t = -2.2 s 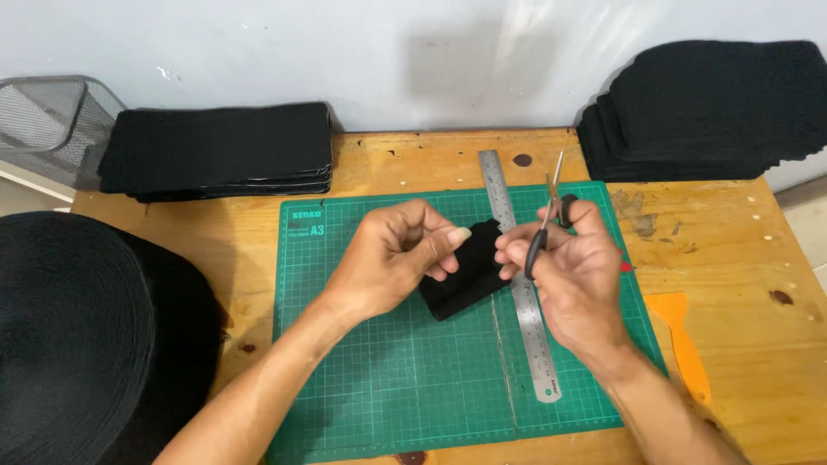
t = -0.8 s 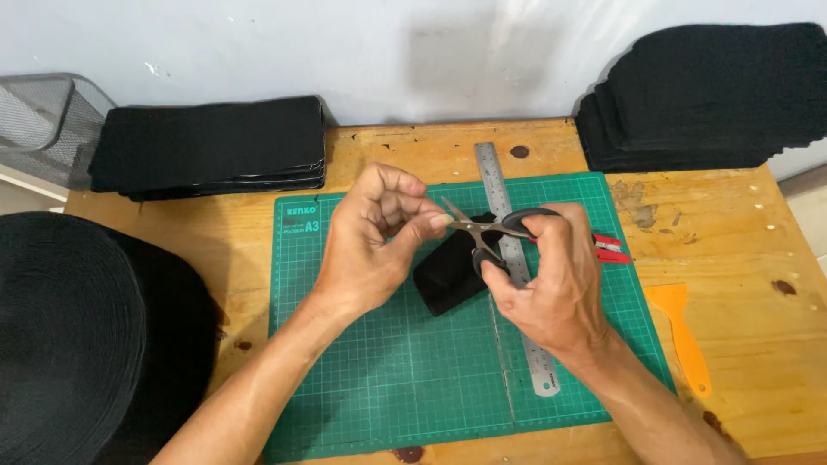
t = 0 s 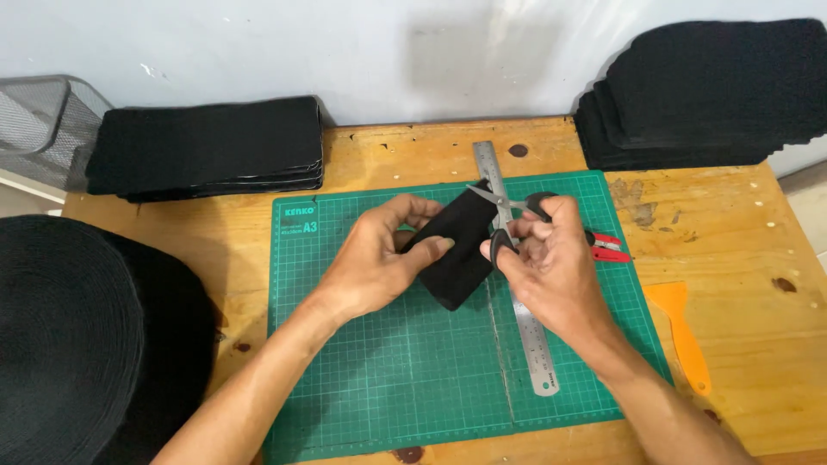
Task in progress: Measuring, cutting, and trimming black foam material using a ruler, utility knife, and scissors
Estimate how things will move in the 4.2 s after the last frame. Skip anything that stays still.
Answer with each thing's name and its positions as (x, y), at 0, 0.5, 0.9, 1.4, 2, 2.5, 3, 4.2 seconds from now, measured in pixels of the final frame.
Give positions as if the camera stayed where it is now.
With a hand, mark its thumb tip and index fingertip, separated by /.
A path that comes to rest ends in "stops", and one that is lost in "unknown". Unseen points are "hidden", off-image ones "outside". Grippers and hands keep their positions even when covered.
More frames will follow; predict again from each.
black-handled scissors: (505, 208) (527, 206) (537, 199) (536, 205) (503, 216) (490, 238) (506, 221) (517, 216)
loosely rolled black foam strip: (459, 248) (461, 224) (469, 234) (470, 257) (447, 228) (400, 190) (438, 220) (453, 234)
left hand: (447, 245)/(449, 214) (432, 222)/(456, 223) (460, 236)/(413, 194) (495, 291)/(461, 241) (478, 246)/(433, 215) (416, 208)/(354, 186) (464, 236)/(411, 208) (470, 249)/(465, 226)
right hand: (492, 244)/(527, 211) (502, 239)/(542, 205) (505, 233)/(548, 193) (502, 236)/(554, 191) (476, 256)/(507, 215) (474, 272)/(477, 265) (479, 254)/(514, 224) (490, 254)/(513, 222)

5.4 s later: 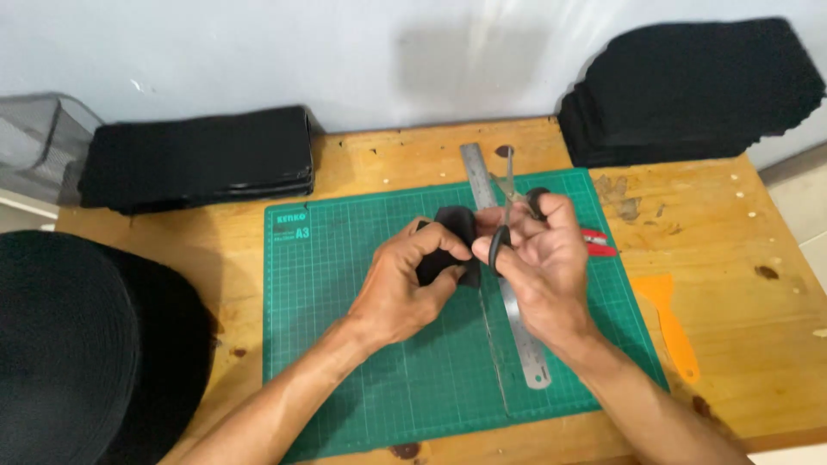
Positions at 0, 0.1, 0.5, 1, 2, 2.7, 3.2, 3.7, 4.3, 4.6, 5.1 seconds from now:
black-handled scissors: (509, 204) (504, 202) (513, 192) (476, 232) (454, 255) (447, 260) (446, 254) (449, 256) stops
loosely rolled black foam strip: (450, 248) (456, 251) (465, 264) (391, 197) (375, 190) (376, 196) (383, 199) (383, 198) stops
left hand: (457, 272)/(469, 254) (462, 279)/(474, 260) (470, 290)/(490, 265) (426, 227)/(408, 169) (408, 208)/(389, 157) (408, 207)/(387, 158) (416, 210)/(395, 163) (415, 209)/(394, 161) (413, 209)/(392, 162) stops
right hand: (475, 242)/(517, 203) (483, 235)/(520, 202) (488, 224)/(508, 207) (465, 265)/(464, 268) (448, 285)/(453, 289) (438, 289)/(440, 298) (440, 288)/(446, 296) (442, 290)/(443, 298) (444, 284)/(454, 296) (445, 290)/(452, 299) (444, 283)/(456, 297)

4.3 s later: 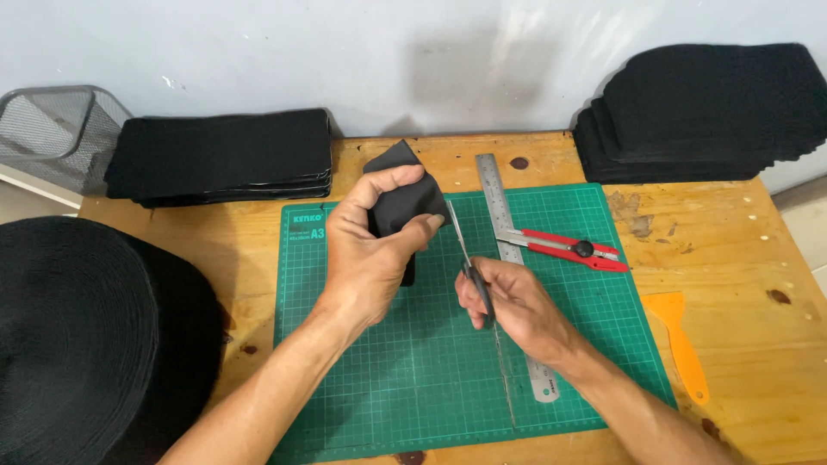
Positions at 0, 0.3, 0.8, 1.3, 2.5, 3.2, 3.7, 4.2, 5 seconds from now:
loosely rolled black foam strip: (404, 203) (402, 201) (400, 201) (402, 202) (398, 201) (407, 206) (412, 206) (414, 211) (420, 216)
left hand: (435, 215)/(417, 168) (434, 212)/(414, 164) (432, 212)/(412, 164) (433, 213)/(413, 166) (429, 213)/(409, 168) (437, 219)/(417, 173) (441, 224)/(422, 175) (447, 227)/(429, 178) (451, 232)/(434, 182)

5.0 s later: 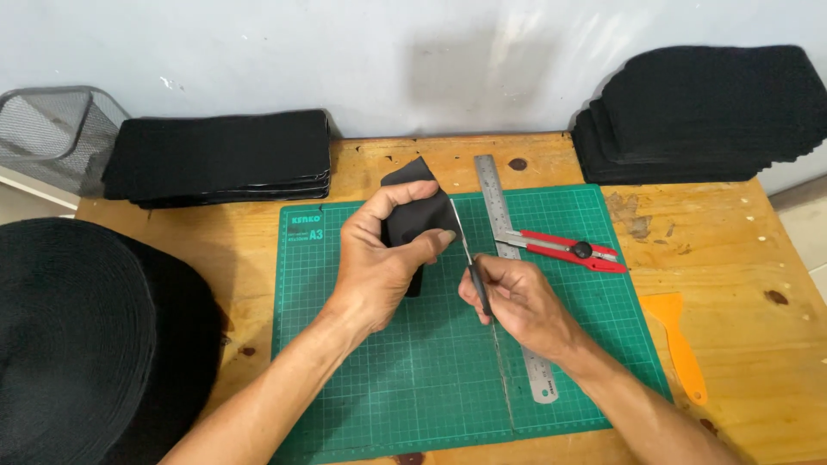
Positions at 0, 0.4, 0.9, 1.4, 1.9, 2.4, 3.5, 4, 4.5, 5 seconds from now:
black-handled scissors: (470, 260) (504, 233) (503, 242) (486, 245) (485, 245) (500, 245) (471, 271) (463, 273) (464, 272) (469, 271)
loosely rolled black foam strip: (419, 217) (450, 241) (444, 243) (433, 242) (421, 234) (440, 261) (404, 225) (409, 234) (417, 242) (423, 245)
left hand: (449, 234)/(432, 183) (481, 266)/(476, 219) (464, 250)/(451, 218) (449, 245)/(449, 210) (435, 231)/(435, 195) (458, 245)/(447, 223) (423, 214)/(414, 175) (429, 218)/(425, 181) (433, 223)/(429, 182) (440, 230)/(434, 188)
right hand: (460, 284)/(472, 306) (482, 259)/(500, 242) (478, 268)/(503, 245) (469, 278)/(489, 257) (463, 279)/(479, 264) (475, 275)/(491, 254) (463, 300)/(470, 305) (452, 301)/(465, 313) (456, 297)/(462, 310) (463, 296)/(467, 308)

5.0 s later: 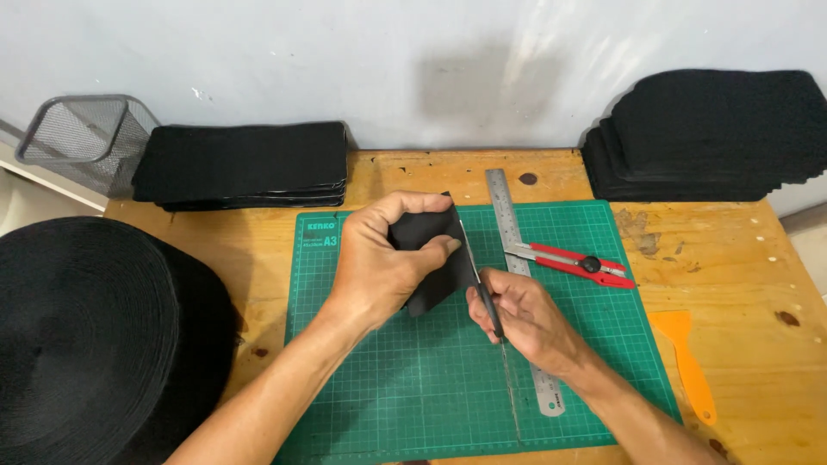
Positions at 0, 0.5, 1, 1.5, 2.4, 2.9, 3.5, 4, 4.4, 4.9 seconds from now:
black-handled scissors: (479, 280) (479, 279) (481, 277) (481, 277) (481, 276) (482, 274) (482, 270) (495, 262) (507, 254) (510, 251)
loosely rolled black foam strip: (435, 253) (435, 257) (438, 261) (434, 258) (438, 265) (440, 269) (441, 269) (437, 262) (445, 262) (443, 273)
left hand: (452, 240)/(447, 199) (455, 242)/(446, 201) (454, 247)/(449, 211) (452, 243)/(446, 205) (457, 254)/(456, 217) (461, 257)/(463, 225) (462, 261)/(465, 229) (455, 252)/(458, 218) (468, 254)/(442, 174) (479, 280)/(458, 219)
right hand: (473, 304)/(476, 317) (467, 305)/(478, 321) (469, 303)/(480, 319) (468, 304)/(476, 314) (468, 302)/(479, 315) (471, 305)/(481, 316) (472, 299)/(480, 313) (481, 284)/(484, 303) (484, 278)/(498, 266) (487, 273)/(502, 265)

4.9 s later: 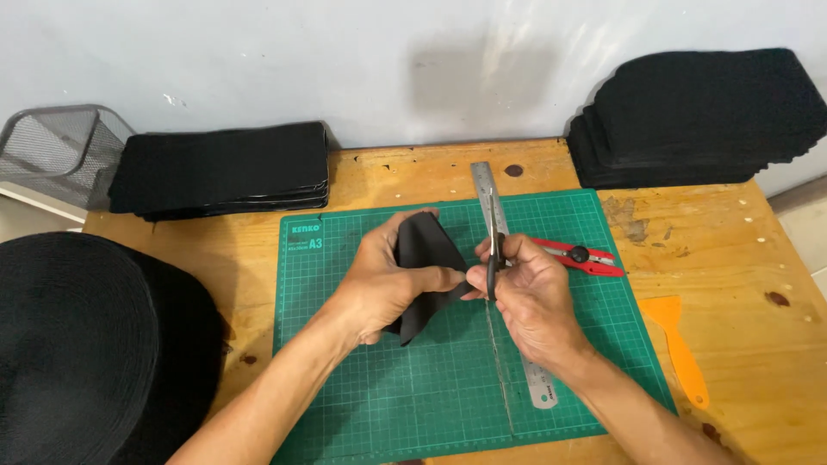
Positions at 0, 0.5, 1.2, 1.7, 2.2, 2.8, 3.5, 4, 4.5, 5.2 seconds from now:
black-handled scissors: (494, 245) (459, 288) stops
loosely rolled black foam strip: (426, 271) (367, 237) (366, 238) (367, 240) stops
left hand: (463, 277)/(440, 215) (403, 235)/(398, 192) (396, 240)/(401, 206) (396, 240)/(400, 210) (396, 244)/(402, 216) (404, 252)/(406, 218) (406, 253)/(407, 222) (408, 255)/(406, 228) (405, 250)/(406, 219) (405, 250)/(404, 217)
right hand: (471, 269)/(486, 260) (457, 312)/(461, 324) (455, 312)/(459, 328) (454, 313)/(455, 328) (456, 314)/(455, 327) (442, 316)/(459, 331) (449, 318)/(464, 328) (442, 314)/(461, 330) (449, 317)/(458, 328) (452, 316)/(463, 327)

